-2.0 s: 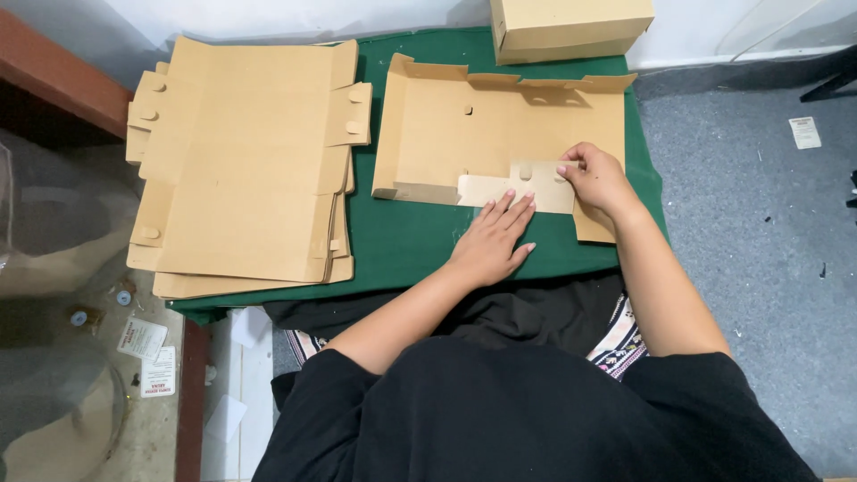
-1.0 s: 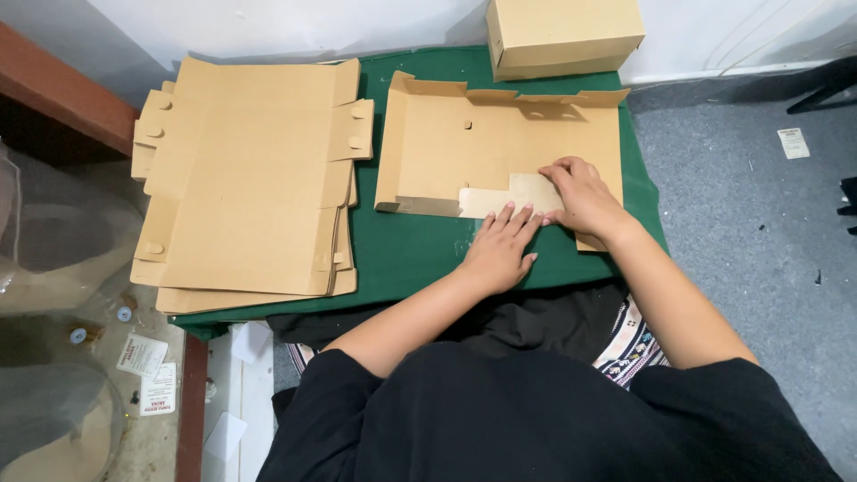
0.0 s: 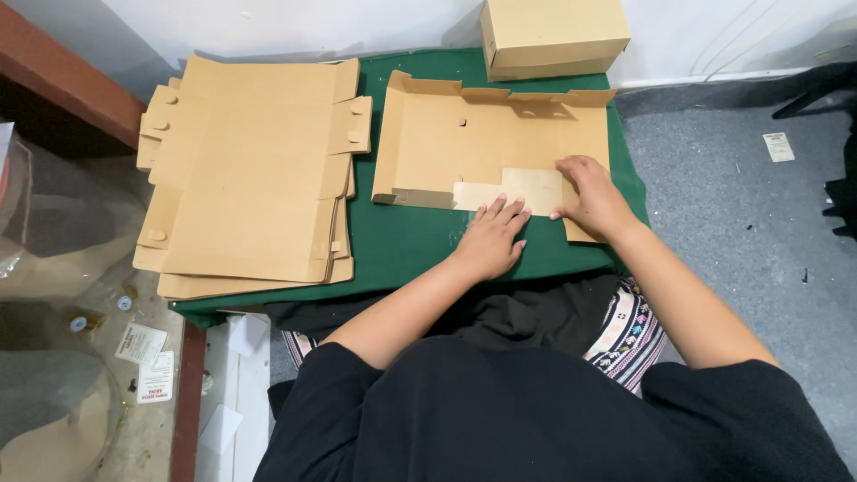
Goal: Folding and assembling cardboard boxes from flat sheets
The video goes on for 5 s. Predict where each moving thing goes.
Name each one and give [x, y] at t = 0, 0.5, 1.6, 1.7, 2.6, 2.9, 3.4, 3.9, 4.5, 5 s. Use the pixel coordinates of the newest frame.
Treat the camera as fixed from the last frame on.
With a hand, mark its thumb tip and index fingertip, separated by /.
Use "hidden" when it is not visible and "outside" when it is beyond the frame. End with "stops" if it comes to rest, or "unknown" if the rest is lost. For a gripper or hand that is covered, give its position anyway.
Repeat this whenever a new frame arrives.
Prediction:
brown cardboard box blank: [494, 150] [494, 151] [497, 152] [499, 151] [500, 148] [496, 148] [497, 149] [496, 157] [498, 152] [484, 169]
left hand: [522, 243]/[527, 211] [526, 243]/[524, 212] [558, 259]/[563, 226] [559, 259]/[564, 226] [556, 257]/[561, 224] [556, 255]/[560, 223] [517, 236]/[525, 217] [426, 227]/[448, 227] [427, 189]/[437, 175] [426, 178]/[403, 170]
right hand: [549, 218]/[556, 164] [597, 225]/[592, 219] [577, 236]/[582, 202] [582, 237]/[583, 202] [595, 238]/[592, 192] [592, 236]/[602, 191] [593, 209]/[616, 150] [539, 107]/[539, 103] [598, 124]/[604, 116] [563, 134]/[587, 95]

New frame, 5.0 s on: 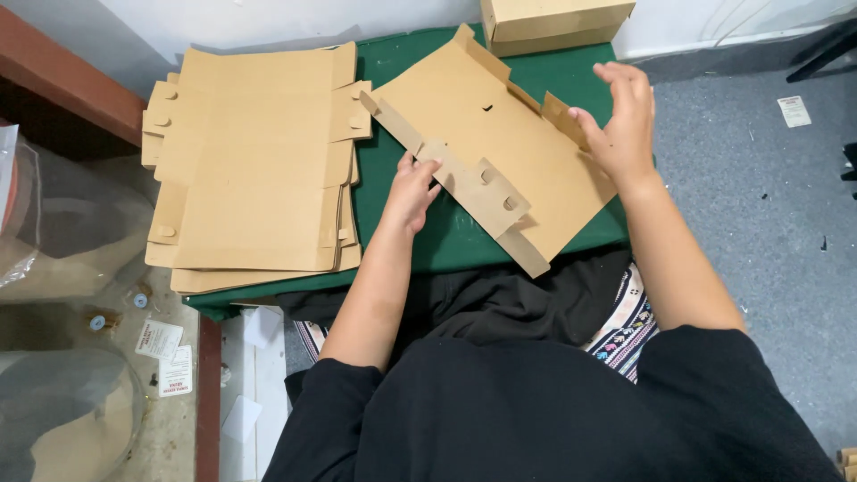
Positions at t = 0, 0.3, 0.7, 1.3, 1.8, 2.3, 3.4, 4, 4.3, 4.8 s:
brown cardboard box blank: [493, 150] [495, 148] [498, 148] [498, 148] [496, 152] [533, 126] [537, 159] [530, 165] stops
left hand: [435, 162]/[411, 155] [446, 175]/[402, 155] [481, 172]/[430, 129] [515, 215]/[496, 205] [481, 249]/[480, 216] [450, 182]/[472, 130] [419, 215]/[426, 204] [415, 218]/[412, 206] [422, 223]/[407, 203] [423, 226]/[405, 207]
right hand: [572, 109]/[597, 68] [557, 182]/[543, 175] outside/[621, 458] [515, 142]/[514, 94] [545, 95]/[533, 90] [641, 104]/[648, 87] [566, 221]/[564, 210] [438, 268]/[434, 234] [437, 275]/[435, 233] [447, 283]/[432, 236]

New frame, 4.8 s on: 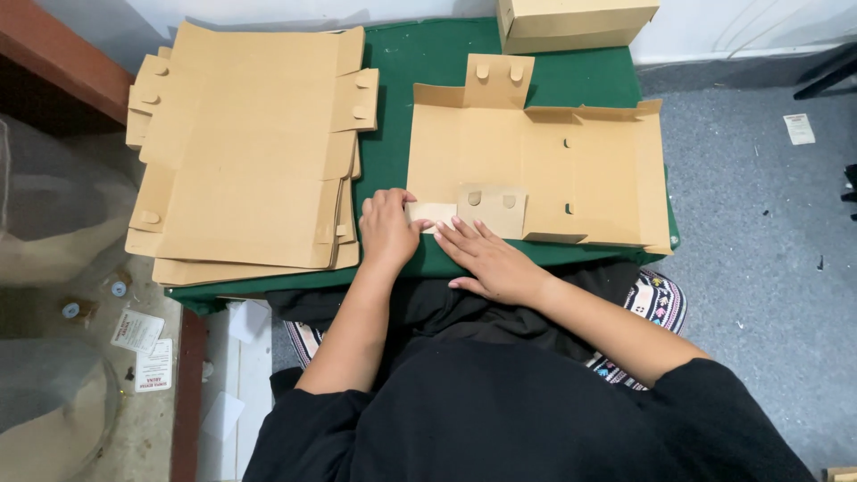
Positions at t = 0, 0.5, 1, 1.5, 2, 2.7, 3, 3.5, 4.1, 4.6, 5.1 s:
brown cardboard box blank: [536, 170] [539, 171] [533, 162] [533, 164] [533, 160] [532, 156] [532, 156] [537, 163] [535, 161] [526, 160] [517, 158]
left hand: [426, 225]/[409, 204] [441, 211]/[429, 197] [452, 205]/[440, 204] [487, 210]/[493, 176] [513, 211]/[513, 178] [553, 265]/[562, 279] [572, 268]/[580, 276] [584, 280]/[605, 233] [579, 275]/[600, 222] [581, 266]/[592, 214] [448, 234]/[450, 220]
right hand: [450, 285]/[436, 236] [460, 275]/[460, 220] [518, 249]/[511, 220] [501, 234]/[515, 180] [633, 181]/[581, 134] [627, 162]/[588, 161] [634, 162]/[593, 160] [678, 191]/[678, 174] [668, 215]/[678, 209] [659, 214]/[670, 211] [618, 199]/[597, 172]

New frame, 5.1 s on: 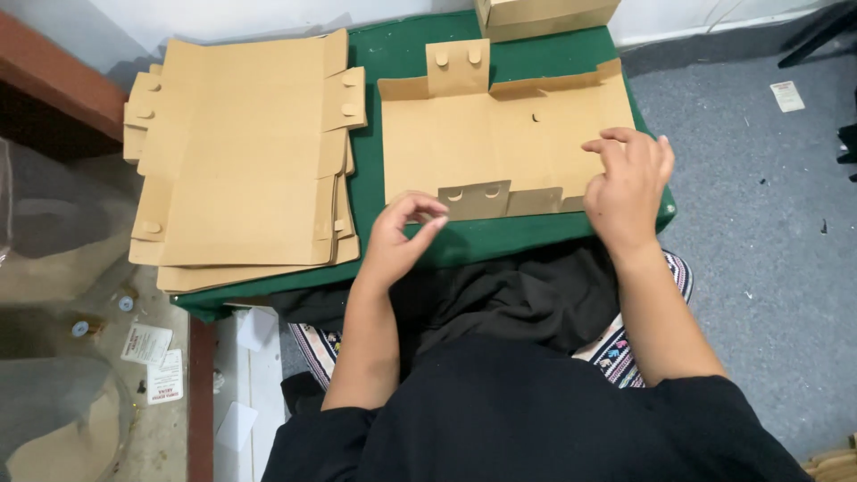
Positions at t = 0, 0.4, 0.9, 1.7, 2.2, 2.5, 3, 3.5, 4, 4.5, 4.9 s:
left hand: [445, 223]/[446, 209] [393, 229]/[386, 195] [423, 218]/[421, 209] [447, 226]/[451, 218] [449, 217]/[449, 214] [447, 212]/[443, 211] [446, 200]/[441, 203] [439, 208]/[439, 202] [442, 208]/[438, 205] [440, 203]/[437, 213] [435, 203]/[436, 209]
right hand: [608, 176]/[585, 152] [454, 210]/[451, 200] [465, 214]/[461, 221] [462, 228]/[463, 232] [461, 226]/[461, 227] [453, 224]/[455, 226] [450, 213]/[450, 214] [449, 209]/[446, 211] [446, 208]/[452, 212] [455, 208]/[452, 215] [453, 213]/[453, 219]

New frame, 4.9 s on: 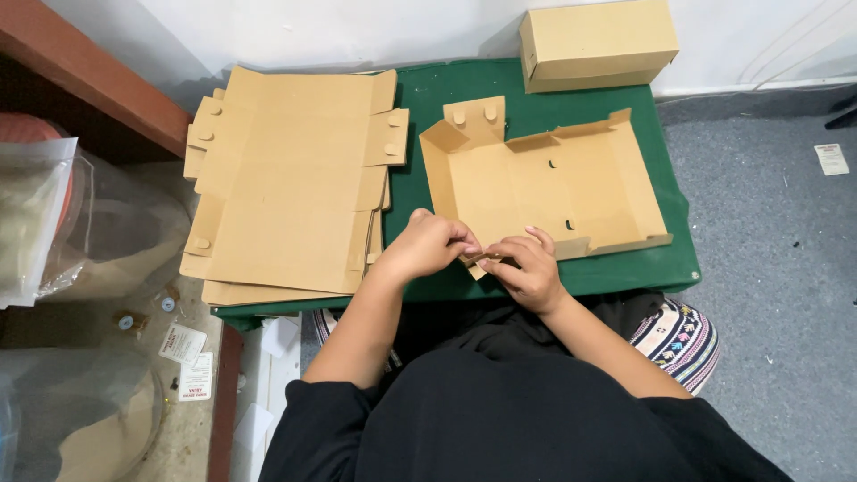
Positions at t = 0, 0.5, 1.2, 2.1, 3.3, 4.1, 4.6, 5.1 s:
brown cardboard box blank: [540, 191] [534, 189] [536, 186] [532, 185] [505, 163] [489, 161] [469, 157] [460, 160]
left hand: [469, 249]/[469, 254] [470, 246]/[467, 248] [482, 244]/[476, 240] [466, 270]/[460, 258] [511, 233]/[533, 228] [507, 227]/[507, 227] [491, 215]/[483, 216] [496, 218]/[485, 220]
right hand: [485, 263]/[484, 267] [488, 257]/[487, 241] [479, 255]/[483, 252] [492, 261]/[497, 219] [505, 270]/[508, 261] [507, 246]/[498, 245] [505, 238]/[508, 240] [504, 238]/[501, 240]

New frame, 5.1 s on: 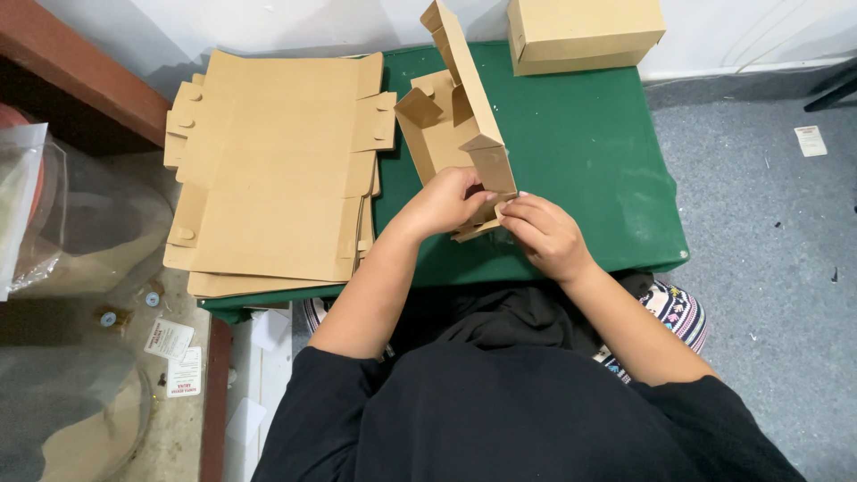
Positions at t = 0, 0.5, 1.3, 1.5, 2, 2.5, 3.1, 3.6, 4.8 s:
brown cardboard box blank: [458, 139] [456, 142] [455, 141] [454, 140] [455, 142] [455, 142] [457, 144] [471, 142] [462, 158]
left hand: [494, 199]/[483, 202] [496, 204]/[479, 212] [495, 204]/[487, 211] [496, 202]/[489, 209] [491, 209]/[485, 214] [490, 201]/[487, 205] [497, 208]/[487, 214] [503, 203]/[495, 201] [503, 216]/[486, 219]
right hand: [504, 217]/[501, 219] [497, 220]/[505, 228] [498, 214]/[506, 226] [497, 215]/[506, 227] [500, 216]/[508, 229] [497, 214]/[507, 225] [505, 217]/[511, 224] [516, 220]/[520, 224] [514, 235]/[514, 239]

